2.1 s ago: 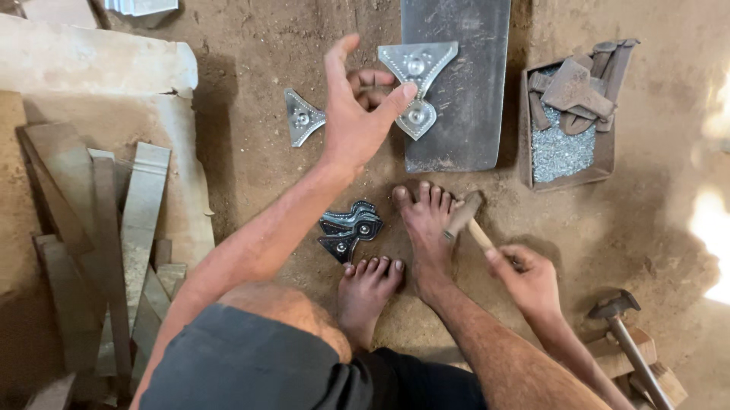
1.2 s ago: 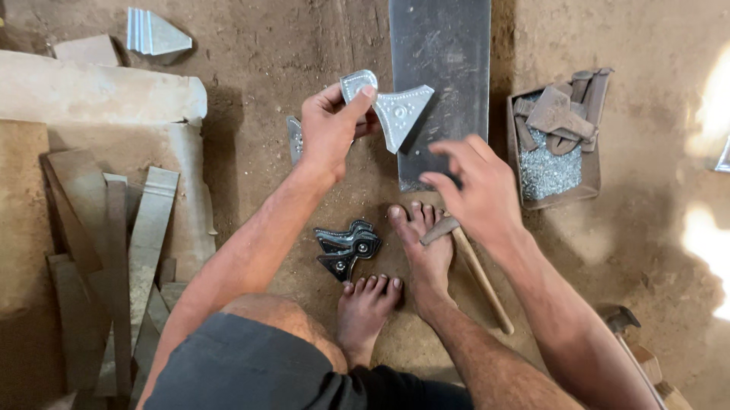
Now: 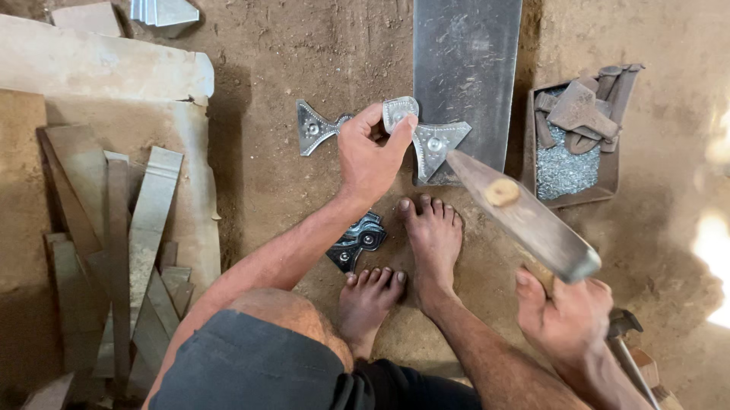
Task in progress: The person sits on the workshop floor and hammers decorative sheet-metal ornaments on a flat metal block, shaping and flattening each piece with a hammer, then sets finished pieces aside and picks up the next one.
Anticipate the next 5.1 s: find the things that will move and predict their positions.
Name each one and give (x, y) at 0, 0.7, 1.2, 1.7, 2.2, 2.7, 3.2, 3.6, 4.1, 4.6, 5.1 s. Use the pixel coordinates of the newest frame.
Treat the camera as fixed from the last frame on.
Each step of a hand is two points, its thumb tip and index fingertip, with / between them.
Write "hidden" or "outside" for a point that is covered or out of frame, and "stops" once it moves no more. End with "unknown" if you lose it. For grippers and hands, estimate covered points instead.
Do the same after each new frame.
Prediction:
wooden-handled cross-peen hammer: (534, 233) (619, 332) (477, 251) (475, 242) (481, 241) stops
embossed sheet-metal ornament: (424, 137) (424, 134) (389, 131) (369, 235) hidden hidden hidden hidden hidden hidden hidden
embossed sheet-metal ornament: (321, 129) (321, 129) (321, 129) (321, 129) (348, 133) (341, 110) (383, 192) (418, 259) (383, 247) (371, 247) (371, 255)
left hand: (410, 119)/(408, 123) (408, 117)/(407, 120) (371, 111)/(376, 107) (371, 248)/(373, 226) (344, 138)/(349, 105) (341, 123)/(336, 77) (363, 182)/(358, 182) (367, 166)/(369, 145) (393, 234)/(406, 197) (386, 235)/(405, 207) (374, 230)/(395, 202)
right hand: (512, 250)/(525, 243) (573, 321)/(566, 288) (513, 258)/(511, 257) (496, 256)/(492, 258) (487, 236)/(483, 231) (439, 169)/(446, 150) (370, 235)/(361, 201) (368, 258)/(374, 177) (385, 273)/(392, 191) (387, 277)/(389, 192) (394, 280)/(386, 206)

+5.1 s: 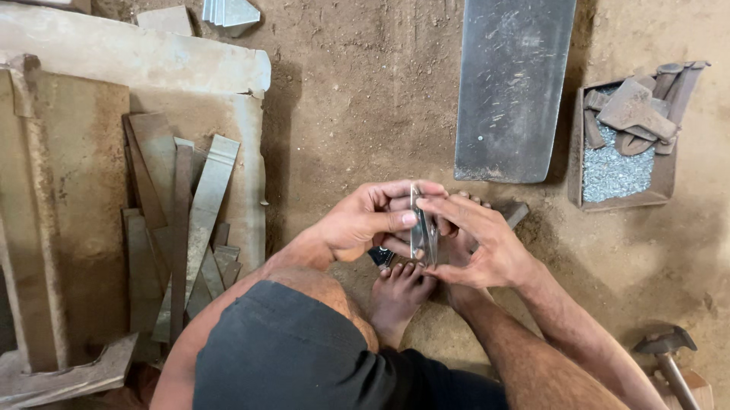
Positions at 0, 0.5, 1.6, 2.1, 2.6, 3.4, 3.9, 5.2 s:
wooden-handled cross-peen hammer: (513, 219) (513, 219) (522, 245) (566, 207) (545, 201) (592, 221) (527, 256) (521, 269)
embossed sheet-metal ornament: (424, 230) (408, 216) (474, 73) (455, 119) (458, 128) (462, 123) (470, 109) (446, 107)
embossed sheet-metal ornament: (431, 236) (411, 224) (366, 117) stops
embossed sheet-metal ornament: (428, 233) (409, 221) (433, 122) stops
left hand: (413, 221)/(435, 195) (402, 211)/(418, 180) (466, 66)/(457, 59) (440, 115)/(445, 127) (449, 126)/(448, 142) (456, 116)/(449, 131) (466, 118)/(425, 64) (425, 91)/(420, 93)
right hand: (429, 272)/(426, 198) (407, 258)/(405, 184) (537, 295)/(547, 287) (563, 272)/(572, 270) (551, 249)/(568, 245) (565, 263)/(573, 246) (537, 288)/(554, 288) (509, 213)/(503, 206)

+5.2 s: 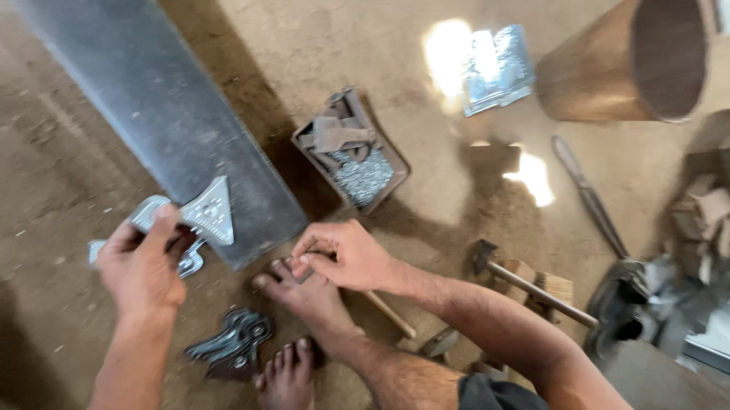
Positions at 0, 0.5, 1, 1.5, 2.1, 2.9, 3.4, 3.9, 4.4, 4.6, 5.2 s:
wooden-handled cross-peen hammer: (371, 298) (371, 298) (358, 264) (296, 294) (296, 294) (328, 247) (363, 233) (314, 211) (448, 277) (314, 238) (340, 278)
embossed sheet-metal ornament: (192, 213) (225, 219) (213, 214) (186, 210) (201, 216) (230, 222) (228, 222) (226, 223) (227, 217) (226, 217) (256, 324)
left hand: (168, 207)/(166, 211) (190, 211)/(197, 209) (177, 211)/(186, 210) (149, 207)/(162, 208) (169, 210)/(176, 206) (202, 212)/(205, 211) (203, 212)/(206, 218) (202, 211)/(205, 217) (202, 206)/(206, 210) (199, 206)/(201, 209) (264, 334)/(249, 321)
right hand: (308, 261)/(301, 258) (314, 248)/(317, 236) (402, 295)/(408, 280) (317, 261)/(314, 248) (259, 223)/(256, 218) (345, 282)/(347, 263) (283, 277)/(282, 267) (281, 277)/(277, 267) (266, 272)/(270, 261) (345, 268)/(350, 251) (278, 286)/(289, 267)

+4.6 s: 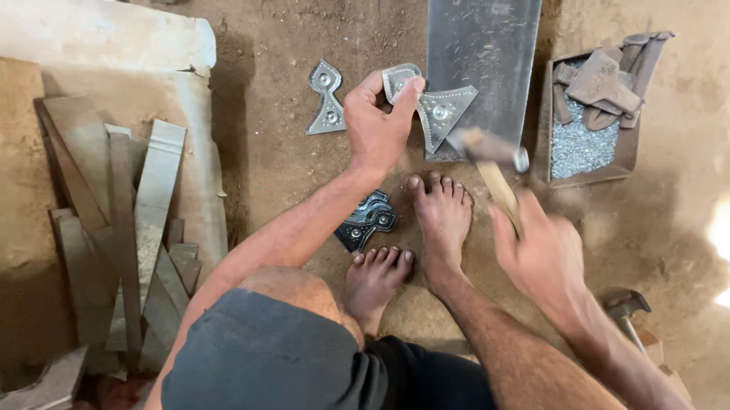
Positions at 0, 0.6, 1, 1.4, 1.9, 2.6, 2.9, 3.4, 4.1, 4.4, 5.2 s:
wooden-handled cross-peen hammer: (495, 177) (488, 228) (488, 228) (488, 228) (488, 228) (485, 228) (518, 224) (535, 230) stops
embossed sheet-metal ornament: (430, 106) (380, 214) hidden hidden hidden hidden hidden hidden hidden hidden hidden
embossed sheet-metal ornament: (327, 100) (327, 100) (329, 101) (327, 104) (329, 107) (412, 82) (402, 58) (370, 95) (320, 94) stops
stack of embossed metal ornaments: (367, 221) (367, 221) (367, 221) (367, 221) (367, 221) (367, 221) (367, 221) (367, 221) (367, 221) (367, 221) (356, 202)
small metal rivet: hidden hidden hidden (613, 166) (475, 158) (447, 125) stops
left hand: (418, 81)/(414, 85) (382, 227)/(377, 208) (342, 126)/(304, 87) (327, 123)/(298, 99) (340, 132)/(296, 112) (393, 95)/(392, 73) (407, 65)/(379, 47) (363, 98)/(347, 85) (310, 99)/(275, 60) (322, 164)/(305, 137) (357, 215)/(348, 185)
right hand: (497, 222)/(510, 211) (415, 196)/(428, 187) (408, 185)/(419, 187) (412, 179)/(425, 175) (486, 170)/(487, 159) (490, 258)/(505, 245) (528, 276)/(542, 264) (523, 285)/(522, 292) (541, 271)/(555, 267) (566, 212)/(576, 212) (523, 185)/(558, 166)

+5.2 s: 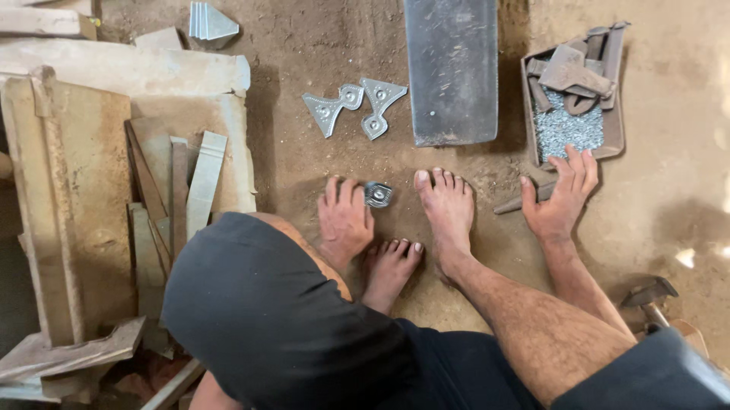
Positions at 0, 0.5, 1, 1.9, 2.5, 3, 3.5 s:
stack of embossed metal ornaments: (367, 198) (350, 193) stops
left hand: (370, 212)/(360, 184) (342, 178)/(327, 151) outside (483, 28)/outside (484, 8)/outside (483, 9)/outside outside
right hand: (522, 175)/(551, 152) (525, 173)/(556, 148) (419, 177)/(437, 158) (510, 58)/(510, 59) (505, 22)/(508, 14) outside (551, 133)/(551, 124)

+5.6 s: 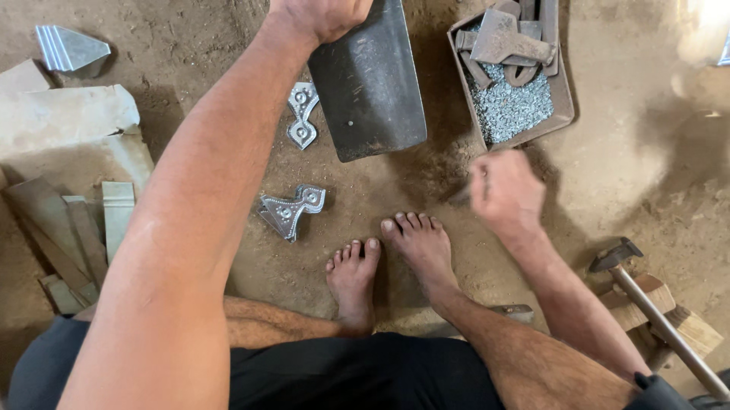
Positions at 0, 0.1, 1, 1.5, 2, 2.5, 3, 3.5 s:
stack of embossed metal ornaments: (291, 211) (291, 211) (291, 211) (301, 206) (297, 211) (334, 149) (353, 52) (268, 218)
right hand: (477, 164)/(482, 165) (509, 145)/(515, 141) (409, 238)/(402, 228) (410, 246)/(398, 236) (409, 240)/(401, 231) (396, 194)/(385, 154) (366, 81)/(355, 57) (362, 242)/(349, 215)

